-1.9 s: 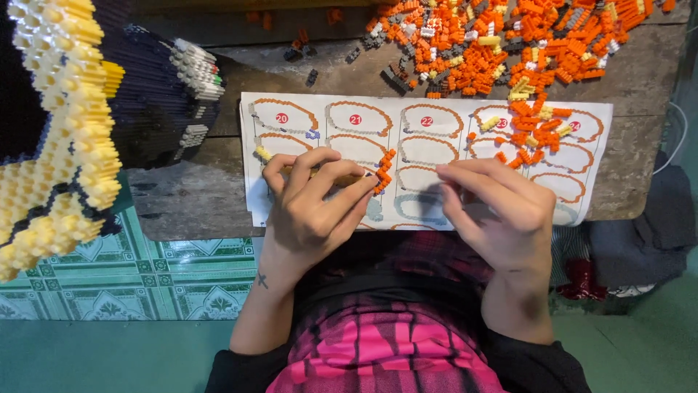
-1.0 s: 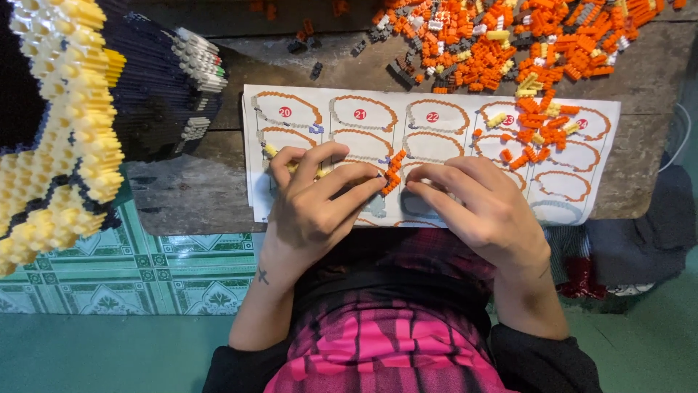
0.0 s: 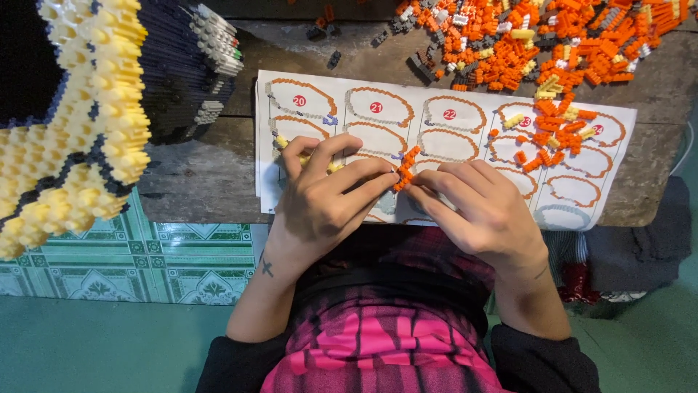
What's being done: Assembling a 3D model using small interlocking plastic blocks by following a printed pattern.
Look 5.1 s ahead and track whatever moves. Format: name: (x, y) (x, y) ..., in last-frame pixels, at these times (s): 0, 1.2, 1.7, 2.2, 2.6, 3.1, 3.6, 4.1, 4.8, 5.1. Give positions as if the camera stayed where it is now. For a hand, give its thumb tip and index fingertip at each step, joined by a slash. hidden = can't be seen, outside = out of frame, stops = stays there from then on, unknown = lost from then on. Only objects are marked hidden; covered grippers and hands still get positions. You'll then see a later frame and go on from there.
left hand: (389, 183)/(398, 173) (388, 182)/(394, 174) (391, 175)/(393, 176) (389, 172)/(392, 179) (391, 173)/(398, 178) (404, 183)/(405, 180) (403, 182)/(404, 179) (402, 184)/(404, 180) (400, 181)/(405, 179) (394, 183)/(404, 177)
right hand: (418, 190)/(409, 187) (431, 196)/(428, 192) (420, 196)/(423, 192) (440, 193)/(437, 184) (439, 191)/(435, 182) (418, 181)/(422, 186) (419, 179)/(420, 185) (421, 181)/(423, 188) (424, 180)/(418, 183) (429, 181)/(418, 181)

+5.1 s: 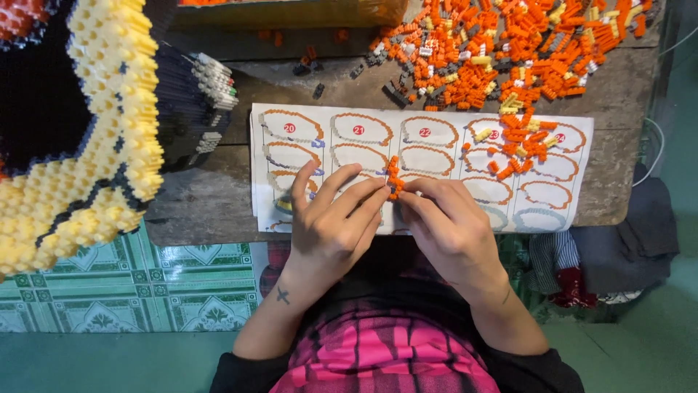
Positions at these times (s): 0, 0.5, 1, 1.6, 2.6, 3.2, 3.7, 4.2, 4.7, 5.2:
orange, yellow and black block strip: (395, 184) (391, 193) (385, 204) (382, 204) (366, 196) stops
small orange block: hidden (497, 166) (497, 166) (494, 149) hidden hidden hidden (401, 185) stops
left hand: (380, 195)/(388, 189) (376, 195)/(384, 190) (368, 197)/(376, 198) (365, 204)/(373, 199) (380, 201)/(394, 187) stops
right hand: (411, 192)/(400, 192) (406, 202)/(398, 203) (494, 181)/(498, 176) (494, 144)/(498, 142) (452, 174)/(441, 167) (425, 188)/(420, 177) (426, 177)/(421, 167) (411, 199)/(412, 190) (408, 197)/(409, 190) (405, 196)/(408, 187)

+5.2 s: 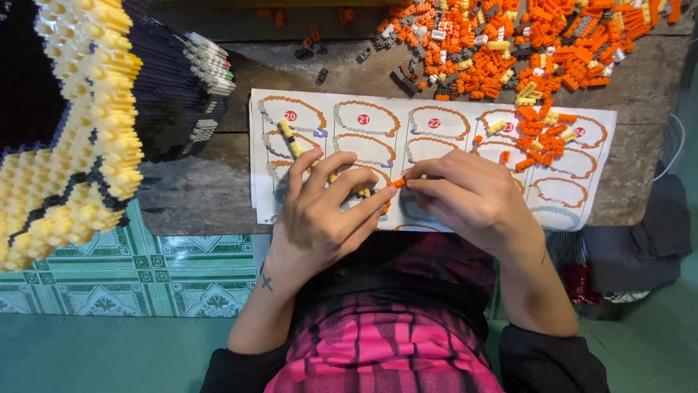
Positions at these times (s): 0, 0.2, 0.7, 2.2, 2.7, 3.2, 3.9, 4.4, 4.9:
small orange block: hidden hidden hidden (470, 120) (446, 199) (440, 192) (402, 184) (394, 184) (394, 184)
right hand: (410, 192)/(413, 184) (412, 185)/(413, 188) (413, 201)/(409, 204) (482, 112)/(491, 117) (451, 201)/(453, 195) (446, 202)/(447, 192) (416, 193)/(412, 179) (409, 189)/(401, 180) (407, 194)/(399, 181)

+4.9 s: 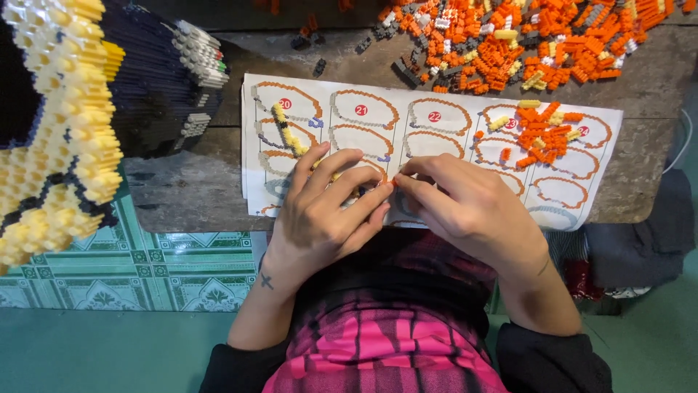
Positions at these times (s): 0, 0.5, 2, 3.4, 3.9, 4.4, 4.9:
small orange block: hidden hidden (522, 109) hidden (450, 184) (441, 174) (433, 165)
right hand: (408, 191)/(400, 178) (404, 194)/(409, 189) (526, 112)/(539, 102) (492, 276)/(496, 287) (445, 194)/(462, 197) (444, 188)/(441, 176) (438, 183)/(433, 172)

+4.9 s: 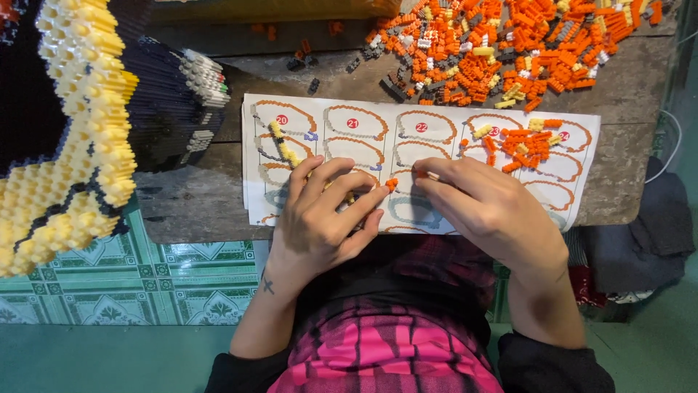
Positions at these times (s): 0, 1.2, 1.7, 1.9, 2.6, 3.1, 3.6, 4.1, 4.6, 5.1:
small orange block: (421, 174) (393, 179) (395, 176) (395, 173) hidden hidden hidden hidden hidden hidden
small orange block: hidden (489, 144) (489, 144) (493, 145) (511, 147) (463, 166) hidden hidden hidden (391, 177)
right hand: (427, 190)/(421, 180) (403, 190)/(404, 182) (407, 191)/(404, 188) (483, 172)/(473, 171) (522, 146)/(520, 146) (460, 164)/(466, 157) (435, 174)/(435, 166) (452, 169)/(427, 164) (429, 179)/(426, 169) (399, 184)/(400, 179)

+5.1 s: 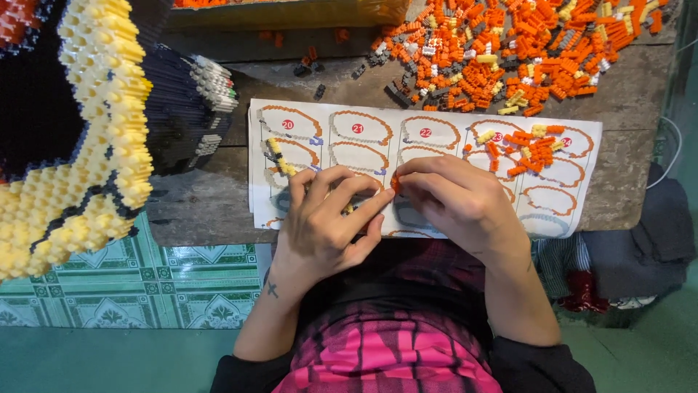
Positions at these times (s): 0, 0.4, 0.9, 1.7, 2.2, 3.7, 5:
small orange block: (492, 150) (492, 150) (492, 150) (492, 144) (471, 161) (394, 169) (398, 173)
right hand: (403, 189)/(405, 183) (402, 186)/(407, 182) (412, 189)/(398, 181) (495, 142)/(500, 145) (473, 167)/(479, 164) (417, 171)/(404, 173) (400, 186)/(399, 179)

